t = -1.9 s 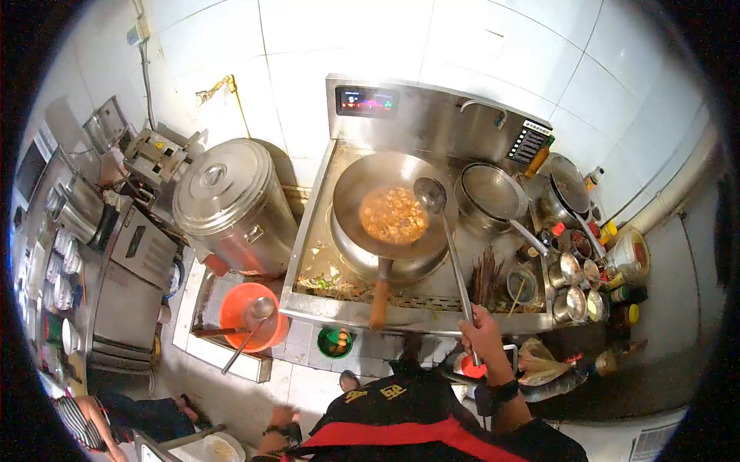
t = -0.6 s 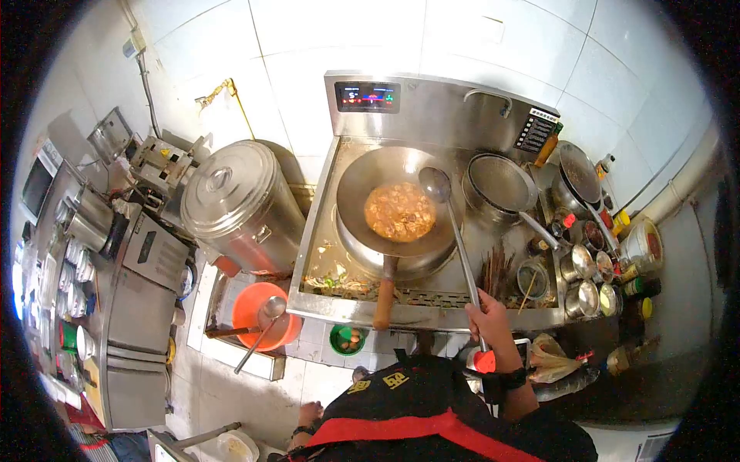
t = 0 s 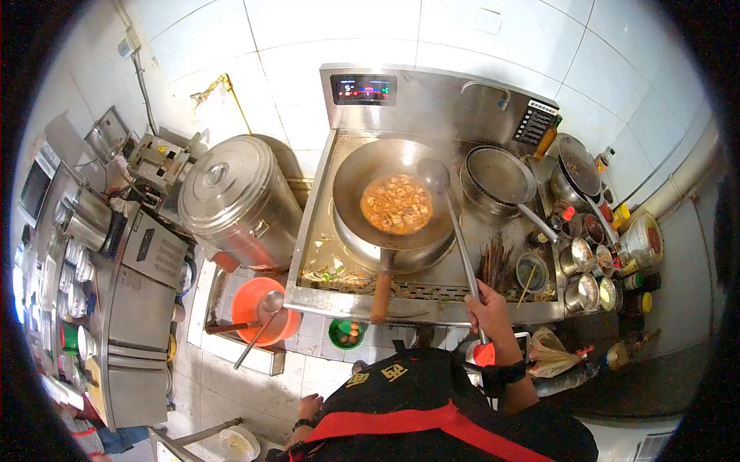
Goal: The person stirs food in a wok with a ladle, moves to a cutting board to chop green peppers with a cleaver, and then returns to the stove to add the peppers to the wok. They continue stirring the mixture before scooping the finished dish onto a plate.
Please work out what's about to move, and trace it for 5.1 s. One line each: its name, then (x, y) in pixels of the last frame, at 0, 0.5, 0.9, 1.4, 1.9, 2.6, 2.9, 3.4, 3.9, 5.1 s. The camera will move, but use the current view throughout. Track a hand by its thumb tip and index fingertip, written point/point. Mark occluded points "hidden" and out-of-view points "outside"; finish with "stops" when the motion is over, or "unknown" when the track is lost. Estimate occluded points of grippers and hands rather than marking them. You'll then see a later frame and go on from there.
long steel ladle: (459, 237) (446, 242) (433, 252) (452, 241) (438, 246) hidden hidden hidden hidden (453, 226)
white square plate with blue pattern: (169, 456) (169, 456) (169, 456) (169, 456) (169, 456) (169, 456) outside outside outside (327, 232)
chopped green peppers and onion: outside outside outside outside outside outside outside outside outside (318, 235)
left hand: (324, 395)/(318, 393) (319, 385)/(312, 381) (363, 306)/(355, 297) (398, 310)/(393, 314) (313, 339)/(319, 325) outside outside outside outside (298, 251)/(298, 252)
right hand: (467, 298)/(468, 281) (459, 305)/(461, 283) (471, 331)/(474, 305) (464, 299)/(475, 277) (450, 277)/(456, 267) (366, 280)/(372, 269) (335, 296)/(343, 284) (319, 298)/(332, 287) (385, 323)/(392, 312) (457, 298)/(462, 283)

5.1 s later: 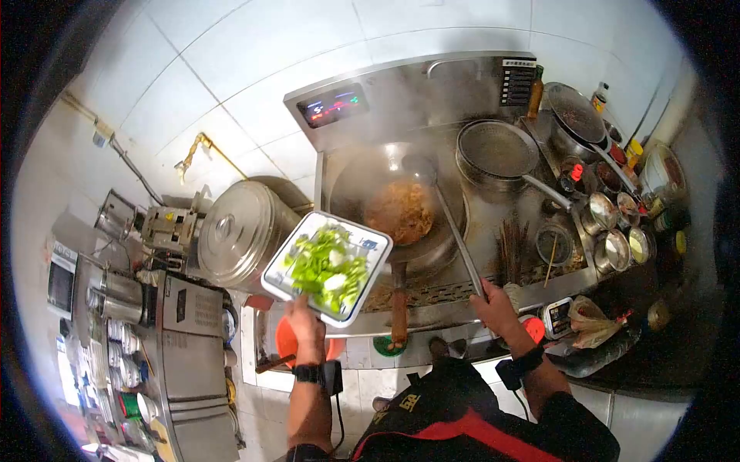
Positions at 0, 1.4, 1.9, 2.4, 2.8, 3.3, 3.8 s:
wok with wooden handle: (395, 206) (395, 206) (395, 206) (395, 206) (395, 203) (395, 222) (397, 245)
long steel ladle: (452, 225) hidden hidden (425, 290) (425, 247) (466, 267) (455, 270)
white square plate with blue pattern: (327, 267) (238, 431) outside outside stops
chopped green peppers and onion: (325, 267) (403, 214) (403, 214) (403, 214) (403, 207) (411, 227) (386, 181)
browned meat pieces: (400, 211) (400, 211) (400, 211) (400, 211) (389, 212) (401, 234) (383, 187)
left hand: (304, 293)/(304, 293) (249, 452)/(247, 448) outside (258, 450)/(253, 446) (399, 314)/(407, 311) (422, 333)/(420, 339) (418, 368)/(421, 368)
right hand: (472, 300)/(475, 281) (408, 296)/(414, 280) (339, 314)/(347, 298) (441, 359)/(454, 332) (453, 305)/(458, 278) (531, 328)/(523, 295) (510, 340)/(506, 310)

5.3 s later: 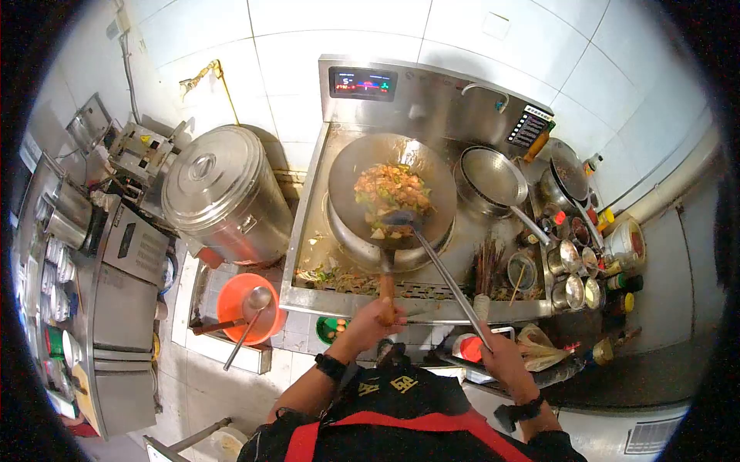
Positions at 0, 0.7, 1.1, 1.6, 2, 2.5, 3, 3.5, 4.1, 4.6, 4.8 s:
wok with wooden handle: (391, 192) (393, 194) (393, 194) (393, 194) (393, 193) (394, 193) (392, 195) (393, 192) (393, 196) (389, 206) (387, 227)
long steel ladle: (441, 268) (430, 248) (443, 266) (459, 284) (441, 241) (462, 267) (449, 242) (440, 216) (437, 271) (445, 278) (442, 262)
chopped green peppers and onion: (391, 196) (389, 206) (387, 207) (386, 205) (385, 202) (386, 209) (379, 201) (376, 205) (392, 213) (396, 187) (401, 170)
browned meat pieces: (391, 191) (392, 209) (394, 210) (397, 210) (392, 203) (395, 216) (389, 201) (390, 207) (400, 216) (411, 197) (414, 175)
left hand: (387, 297)/(396, 301) (390, 297)/(385, 307) (390, 300)/(385, 309) (383, 296)/(379, 303) (394, 299)/(388, 306) (382, 296)/(377, 306) (393, 299)/(387, 308) (391, 298)/(387, 306) (394, 287)/(393, 295) (391, 321)/(389, 328) (378, 344)/(374, 349)
right hand: (480, 344)/(480, 317) (457, 313)/(462, 287) (473, 327)/(475, 300) (506, 349)/(504, 321) (456, 305)/(463, 279) (503, 340)/(505, 313) (463, 307)/(468, 282) (436, 266)/(443, 246) (479, 338)/(476, 312) (480, 340)/(479, 313) (484, 347)/(485, 319)

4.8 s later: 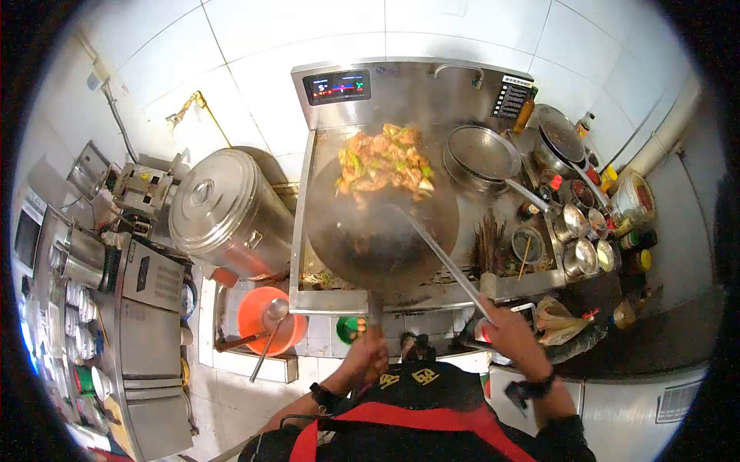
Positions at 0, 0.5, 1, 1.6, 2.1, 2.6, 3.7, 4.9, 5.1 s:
wok with wooden handle: (382, 219) (379, 184) stops
long steel ladle: (432, 244) (431, 252) (416, 228) (424, 222) (431, 234) (422, 238) (437, 218) (395, 232) (416, 226)
chopped green peppers and onion: (384, 162) (379, 183) (379, 190) (373, 190) (371, 200) (375, 193) (382, 193) (379, 199) (383, 204)
browned meat pieces: (383, 163) (381, 186) (379, 193) (376, 193) (376, 202) (378, 195) (383, 193) (382, 199) (386, 205)
left hand: (382, 334)/(379, 339) (388, 277)/(385, 282) stops
right hand: (488, 324)/(484, 295) (469, 316)/(471, 292) (453, 289)/(451, 259) (458, 280)/(457, 253) (469, 300)/(469, 270) (460, 305)/(460, 274) (461, 288)/(465, 261) (439, 290)/(434, 262) (466, 289)/(460, 261)

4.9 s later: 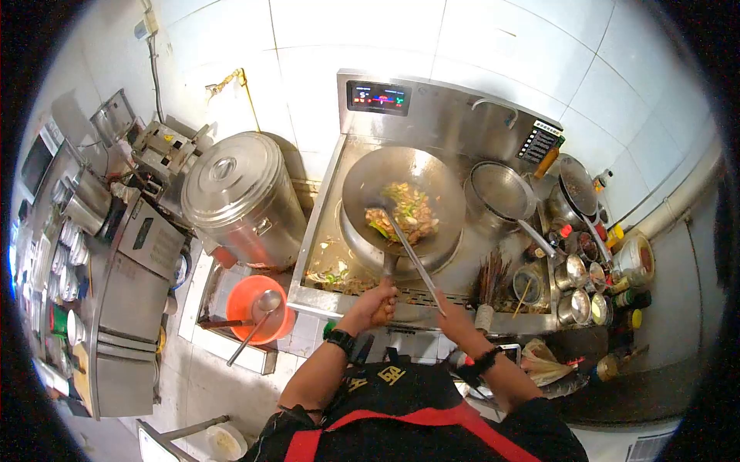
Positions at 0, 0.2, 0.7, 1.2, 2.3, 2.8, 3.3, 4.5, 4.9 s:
long steel ladle: (408, 248) (430, 247) (422, 263) (465, 285) (436, 250) (441, 240) (436, 259) (442, 251) (405, 251)
left hand: (394, 290)/(392, 293) (394, 290)/(392, 292) (393, 290)/(391, 292) (398, 290)/(395, 292) (396, 290)/(393, 294) (400, 290)/(397, 293) (396, 289)/(393, 293) (383, 303)/(389, 314) (391, 289)/(396, 299)
right hand: (439, 312)/(439, 285) (465, 315)/(465, 288) (459, 321)/(456, 301) (513, 357)/(511, 328) (465, 322)/(469, 297) (454, 310)/(461, 286) (458, 323)/(464, 296) (446, 299)/(449, 279) (428, 311)/(430, 285)

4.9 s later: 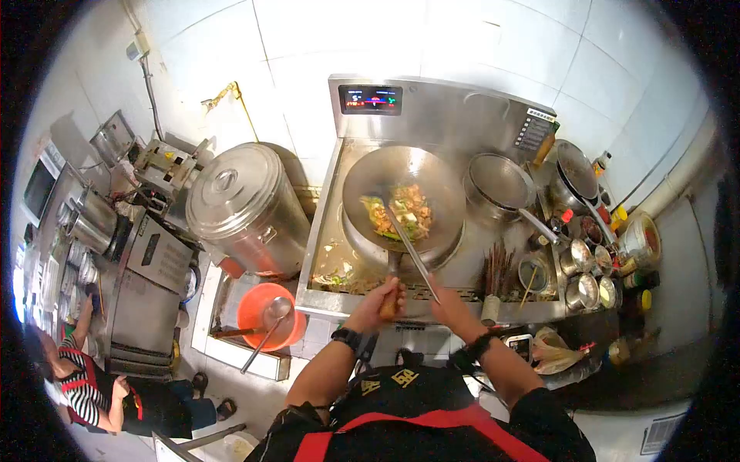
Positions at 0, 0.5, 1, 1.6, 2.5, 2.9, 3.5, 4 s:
wok with wooden handle: (404, 201) (406, 215) (400, 217) (398, 193) (388, 191) (398, 193) (289, 242) (183, 393)
long steel ladle: (407, 243) (474, 283) (453, 274) (450, 253) (445, 228) (434, 233) (347, 296) (234, 397)
chopped green peppers and onion: (394, 214) (412, 231) (400, 205) (394, 193) (389, 195) (397, 201) (288, 247) (194, 389)
browned meat pieces: (404, 213) (410, 231) (402, 205) (397, 191) (392, 195) (399, 201) (296, 252) (196, 389)
left hand: (394, 280)/(400, 290) (417, 294)/(413, 304) (393, 320)/(392, 323) (398, 291)/(409, 298) (383, 317)/(399, 323) (404, 278)/(409, 285) (335, 354)/(331, 359) (272, 460)/(272, 456)
right hand: (433, 300)/(434, 275) (531, 346)/(524, 317) (501, 351)/(500, 321) (474, 333)/(481, 310) (454, 300)/(466, 278) (434, 283)/(438, 268) (392, 316)/(377, 312) (274, 398)/(266, 399)

